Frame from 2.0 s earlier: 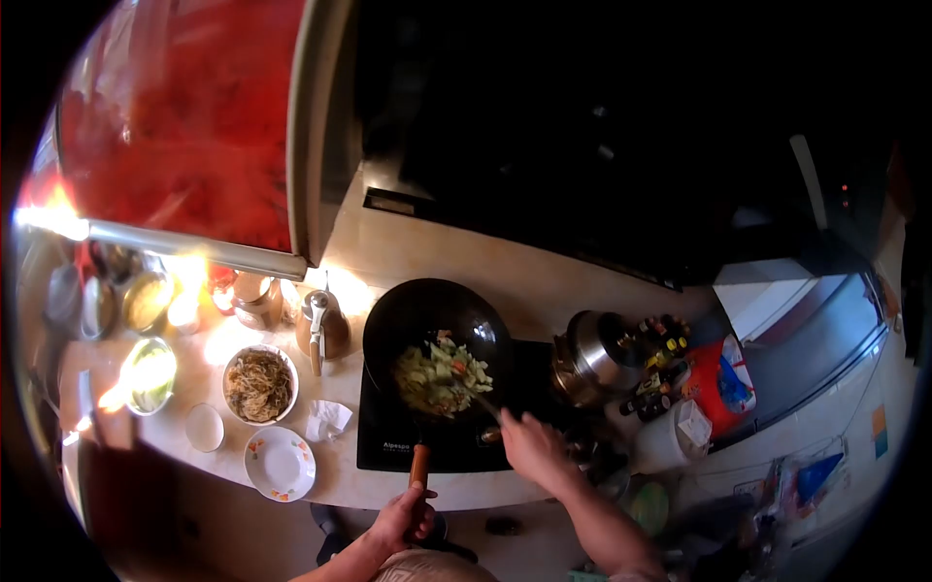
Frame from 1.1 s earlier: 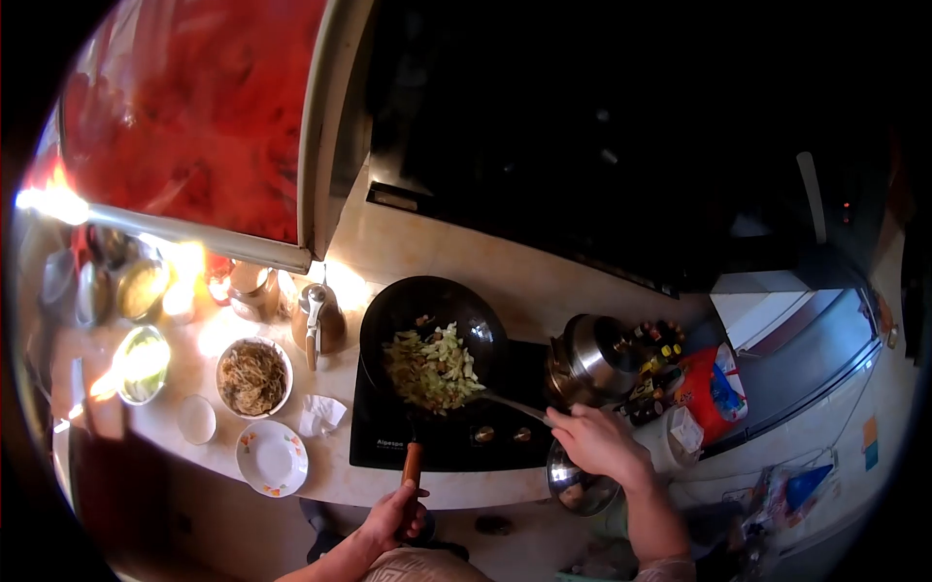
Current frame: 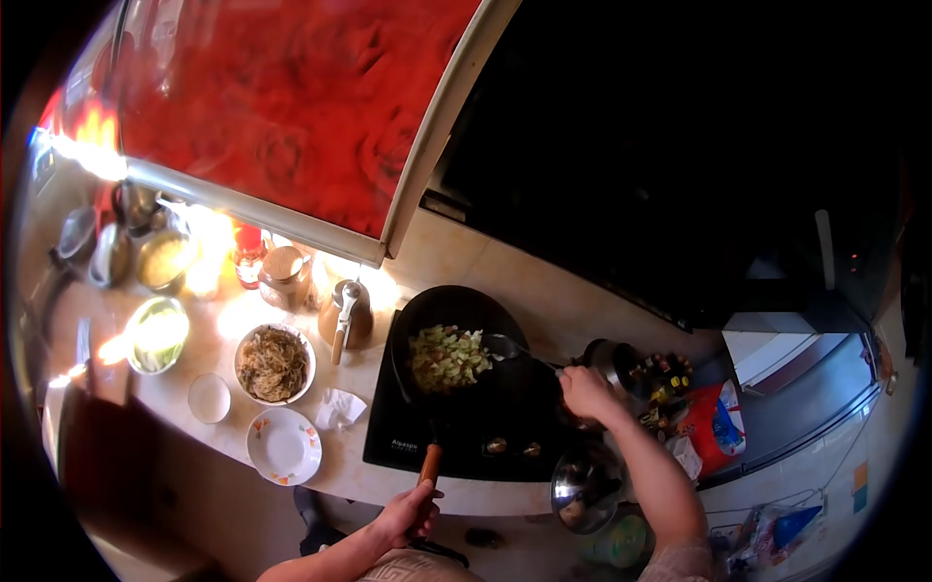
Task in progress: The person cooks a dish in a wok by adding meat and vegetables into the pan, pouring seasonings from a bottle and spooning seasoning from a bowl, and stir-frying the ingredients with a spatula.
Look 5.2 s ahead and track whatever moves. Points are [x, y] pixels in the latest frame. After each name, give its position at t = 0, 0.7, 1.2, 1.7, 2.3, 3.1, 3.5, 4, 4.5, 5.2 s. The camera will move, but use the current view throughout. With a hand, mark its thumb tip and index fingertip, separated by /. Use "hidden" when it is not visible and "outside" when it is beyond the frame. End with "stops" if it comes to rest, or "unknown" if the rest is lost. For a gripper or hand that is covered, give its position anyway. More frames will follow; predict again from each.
metal spatula with dark handle: [536, 361] [535, 376] [491, 368] [483, 401] [503, 396] [499, 425] [479, 365] [505, 387] [511, 415] [507, 404]
right hand: [562, 377]/[567, 380] [558, 391]/[569, 396] [521, 397]/[531, 398] [505, 405]/[507, 421] [534, 432]/[543, 428] [534, 464]/[535, 440] [494, 402]/[493, 378] [518, 421]/[519, 395] [535, 456]/[534, 431] [522, 439]/[523, 416]

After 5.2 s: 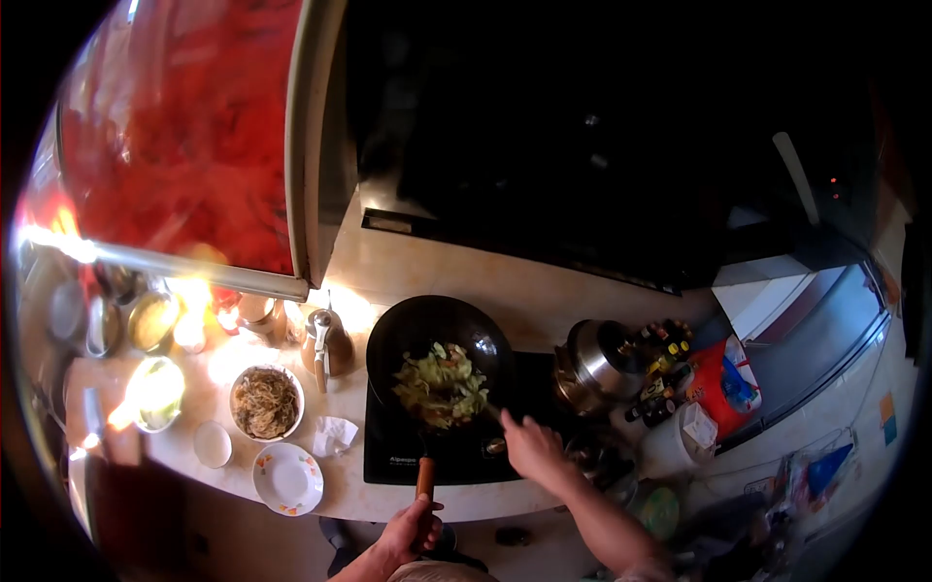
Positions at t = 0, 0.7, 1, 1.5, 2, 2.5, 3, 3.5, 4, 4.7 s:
metal spatula with dark handle: [488, 406] [489, 417] [481, 388] [499, 407] [522, 359] [477, 371] [461, 389] [517, 381] [478, 374] [459, 385]
left hand: [425, 496]/[440, 510] [424, 496]/[439, 510] [424, 497]/[439, 510] [423, 495]/[439, 509] [421, 496]/[437, 509] [421, 497]/[437, 510] [420, 498]/[437, 510] [420, 494]/[438, 503] [417, 499]/[436, 508] [375, 560]/[384, 553]
right hand: [509, 439]/[507, 415] [519, 451]/[512, 426] [490, 414]/[491, 392] [530, 446]/[525, 417] [554, 382]/[554, 375] [507, 389]/[521, 389] [485, 398]/[493, 412] [543, 388]/[559, 389] [501, 388]/[513, 397] [471, 410]/[473, 389]

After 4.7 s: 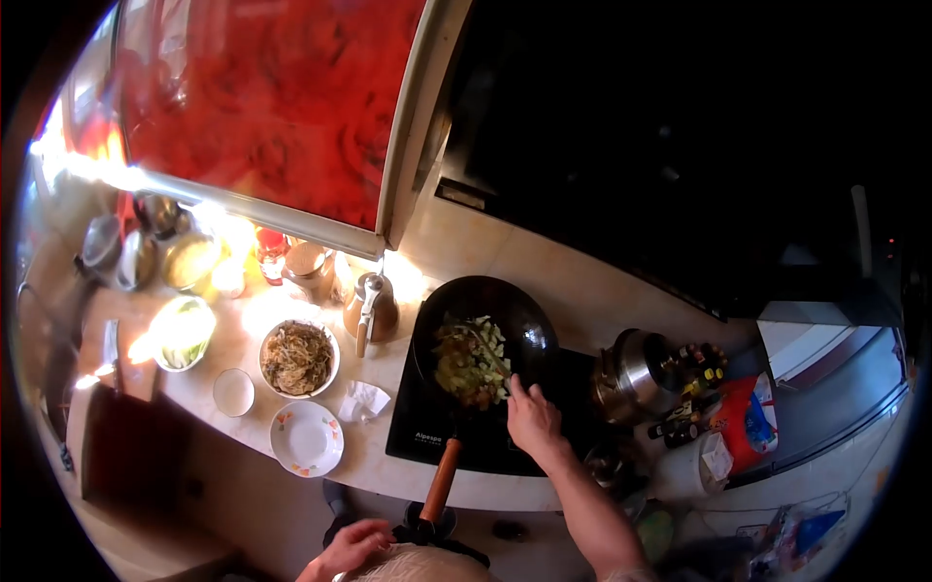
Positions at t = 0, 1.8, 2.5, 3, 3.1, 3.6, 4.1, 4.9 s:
metal spatula with dark handle: [505, 372] hidden [507, 399] [513, 408] stops
round translucent seasoning container: [229, 278] hidden hidden [395, 374] [430, 394] [472, 411] [465, 413] [416, 405]
small white plastic spoon: hidden hidden hidden [402, 410] [439, 429] [477, 433] [475, 436] [498, 380]

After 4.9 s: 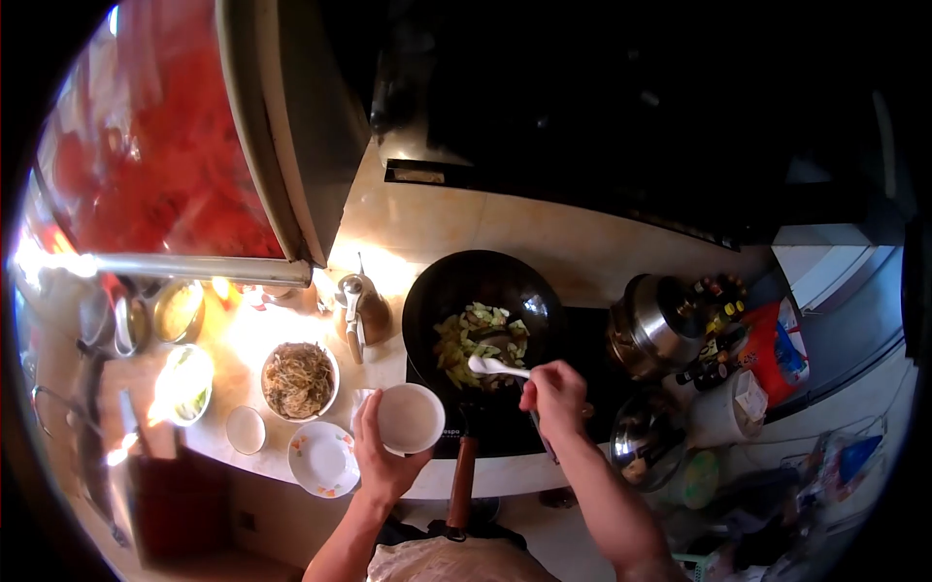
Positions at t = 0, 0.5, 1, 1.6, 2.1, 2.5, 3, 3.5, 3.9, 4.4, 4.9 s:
metal spatula with dark handle: [523, 388] [523, 388] [523, 388] [523, 388] [523, 388] [522, 387] [521, 385] [520, 383] [551, 389] [581, 342] [546, 340]
round translucent seasoning container: [408, 419] [434, 430] [432, 440] [433, 435] [408, 431] [272, 374] [237, 324] stops
small white plastic spoon: [498, 368] [472, 414] [451, 449] [466, 431] [440, 418] [295, 383] hidden hidden hidden hidden hidden
left hand: [427, 441]/[379, 392] [444, 455]/[406, 399] [449, 462]/[404, 410] [449, 459]/[406, 406] [423, 457]/[379, 407] [294, 388]/[244, 364] [253, 329]/[230, 328] [353, 442]/[373, 441] [450, 475]/[472, 476] [452, 474]/[479, 479] [462, 473]/[478, 477]
right hand: [536, 375]/[536, 380] [504, 432]/[505, 427] [467, 456]/[467, 454] [503, 435]/[503, 437] [470, 422]/[471, 425] [429, 417]/[434, 388] [546, 448]/[569, 426] [534, 428]/[546, 394] [577, 434]/[583, 403] [600, 359]/[608, 365] [579, 367]/[590, 364]

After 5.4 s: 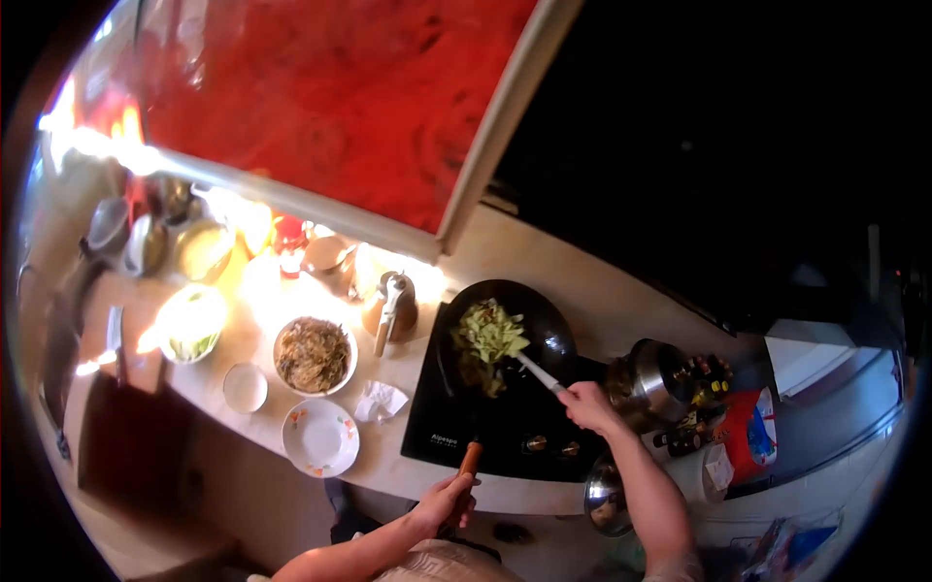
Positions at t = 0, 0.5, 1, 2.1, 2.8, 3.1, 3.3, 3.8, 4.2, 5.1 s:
metal spatula with dark handle: [536, 371] [530, 404] [572, 372] [534, 365] [537, 367] [547, 402] [539, 393] [522, 395] [523, 400] [558, 401]
right hand: [555, 393]/[560, 404] [548, 445]/[553, 420] [593, 407]/[596, 399] [565, 396]/[571, 394] [557, 394]/[561, 403] [573, 446]/[575, 426] [555, 433]/[561, 407] [532, 427]/[537, 400] [552, 438]/[550, 411] [580, 441]/[581, 417]

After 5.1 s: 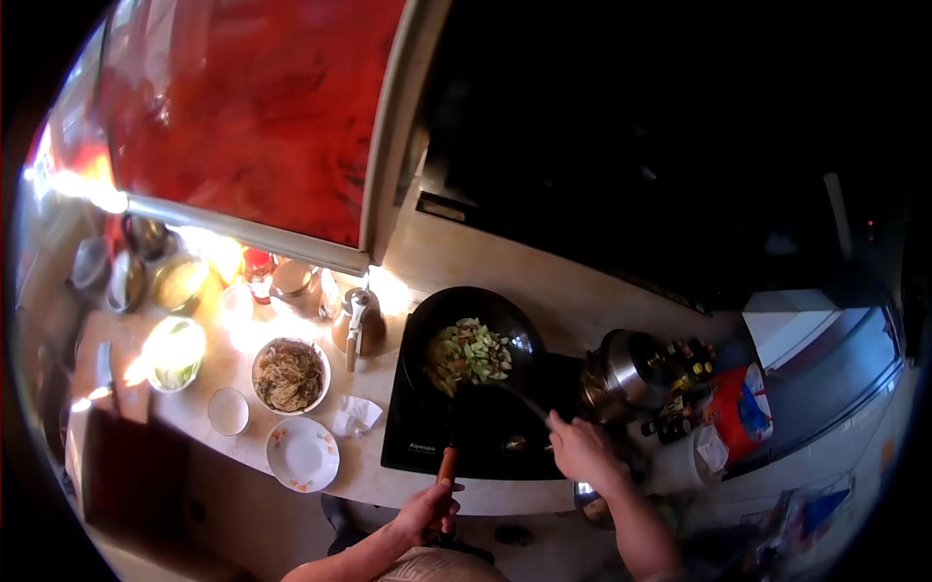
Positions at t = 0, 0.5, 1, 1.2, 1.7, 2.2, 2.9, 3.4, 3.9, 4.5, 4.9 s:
metal spatula with dark handle: [524, 399] [502, 419] [520, 374] [555, 360] [520, 368] [494, 370] [497, 395] [504, 374] [520, 398] [556, 367] [540, 368]
right hand: [549, 437]/[549, 412] [535, 445]/[534, 425] [548, 408]/[546, 387] [573, 391]/[575, 384] [550, 395]/[559, 396] [519, 388]/[521, 398] [510, 417]/[516, 398] [512, 402]/[519, 386] [538, 439]/[543, 415] [570, 387]/[575, 391] [570, 391]/[576, 393]

